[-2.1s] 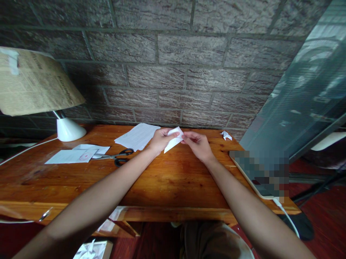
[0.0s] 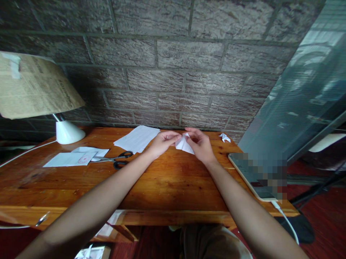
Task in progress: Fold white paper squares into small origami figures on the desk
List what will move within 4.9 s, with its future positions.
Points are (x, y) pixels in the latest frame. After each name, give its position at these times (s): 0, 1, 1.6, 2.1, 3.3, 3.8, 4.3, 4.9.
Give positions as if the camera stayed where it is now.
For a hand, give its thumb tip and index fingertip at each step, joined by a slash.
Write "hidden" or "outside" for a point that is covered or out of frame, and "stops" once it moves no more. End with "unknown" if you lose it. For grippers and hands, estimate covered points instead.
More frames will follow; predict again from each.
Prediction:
right hand: (185, 136)/(185, 129) (183, 137)/(184, 135) (182, 139)/(184, 134) (179, 142)/(182, 135) (181, 138)/(182, 138) (183, 137)/(182, 137) (184, 136)/(181, 137) (182, 139)/(179, 137)

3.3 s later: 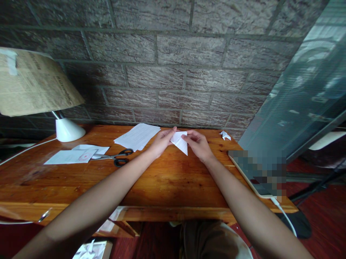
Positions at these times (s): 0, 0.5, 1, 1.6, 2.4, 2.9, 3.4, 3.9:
left hand: (177, 128)/(181, 134) (179, 132)/(183, 137) (182, 135)/(183, 133) (183, 139)/(182, 136) (180, 132)/(177, 131) (180, 132)/(180, 133) (181, 134)/(180, 137) (182, 135)/(182, 138)
right hand: (182, 135)/(182, 136) (183, 135)/(182, 135) (184, 133)/(181, 134) (182, 137)/(180, 135) (176, 139)/(177, 139) (178, 137)/(179, 137) (176, 140)/(178, 137) (178, 138)/(179, 137)

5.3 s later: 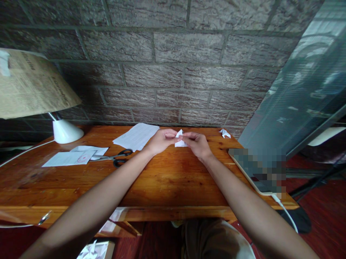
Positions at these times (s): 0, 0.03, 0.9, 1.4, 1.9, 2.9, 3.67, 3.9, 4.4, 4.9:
left hand: (183, 139)/(181, 137) (182, 139)/(181, 137) (183, 142)/(181, 137) (182, 140)/(181, 136) (182, 136)/(183, 135) (184, 138)/(183, 142) (183, 134)/(183, 135) (181, 134)/(181, 136) stops
right hand: (181, 135)/(180, 137) (181, 134)/(180, 137) (179, 140)/(179, 141) (181, 140)/(179, 140) (182, 136)/(185, 131) (182, 135)/(183, 132) (179, 138)/(180, 136) stops

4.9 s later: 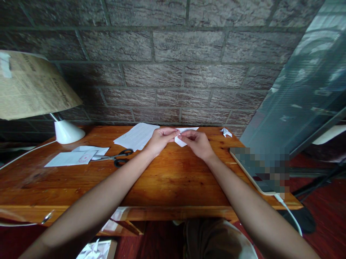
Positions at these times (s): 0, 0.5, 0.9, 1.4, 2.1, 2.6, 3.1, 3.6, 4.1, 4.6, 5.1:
partly folded white origami paper: (182, 136) (182, 135) (183, 135) (182, 136) (182, 136) (181, 137) (183, 143) stops
left hand: (180, 132)/(179, 131) (178, 128)/(179, 126) (181, 133)/(183, 129) (181, 132)/(180, 131) (180, 131)/(180, 133) (180, 131)/(180, 132) (183, 136)/(182, 139) (184, 139)/(181, 138) (184, 136)/(185, 138) (184, 136)/(184, 138) (184, 136)/(181, 136)
right hand: (179, 137)/(180, 137) (179, 136)/(180, 137) (180, 134)/(181, 137) (180, 134)/(181, 137) (179, 135)/(181, 138) (179, 135)/(180, 137) (182, 133)/(183, 132) stops

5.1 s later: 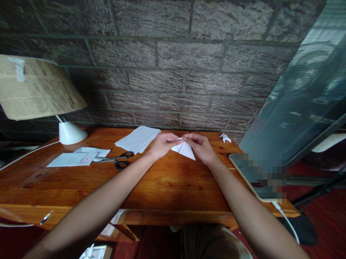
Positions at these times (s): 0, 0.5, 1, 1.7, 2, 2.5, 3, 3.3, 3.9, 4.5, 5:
left hand: (184, 141)/(181, 141) (183, 138)/(185, 142) (184, 140)/(183, 144) (182, 138)/(183, 139) (181, 136)/(181, 137) (180, 135)/(180, 136) (178, 131)/(182, 138) (179, 134)/(182, 139) (183, 136)/(184, 134) (184, 139)/(183, 140) (184, 140)/(183, 140)
right hand: (183, 138)/(181, 139) (186, 134)/(185, 134) (185, 135)/(184, 134) (185, 135)/(184, 135) (184, 136)/(182, 136) (183, 136)/(182, 136) (184, 135)/(184, 134) (186, 134)/(184, 135) (188, 132)/(184, 134) (186, 133)/(183, 134) (185, 135)/(183, 136)

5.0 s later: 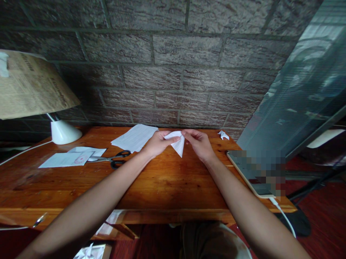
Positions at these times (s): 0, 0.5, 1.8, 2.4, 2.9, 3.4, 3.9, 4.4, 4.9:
partly folded white origami paper: (176, 141) (176, 141) (172, 133) (176, 135) (175, 137) stops
left hand: (181, 138)/(180, 137) (180, 137)/(180, 137) (178, 135)/(177, 129) (180, 140)/(180, 135) (179, 140)/(180, 138) (179, 138)/(179, 138) (178, 138)/(178, 136) (178, 138)/(178, 139) (179, 138)/(177, 142)

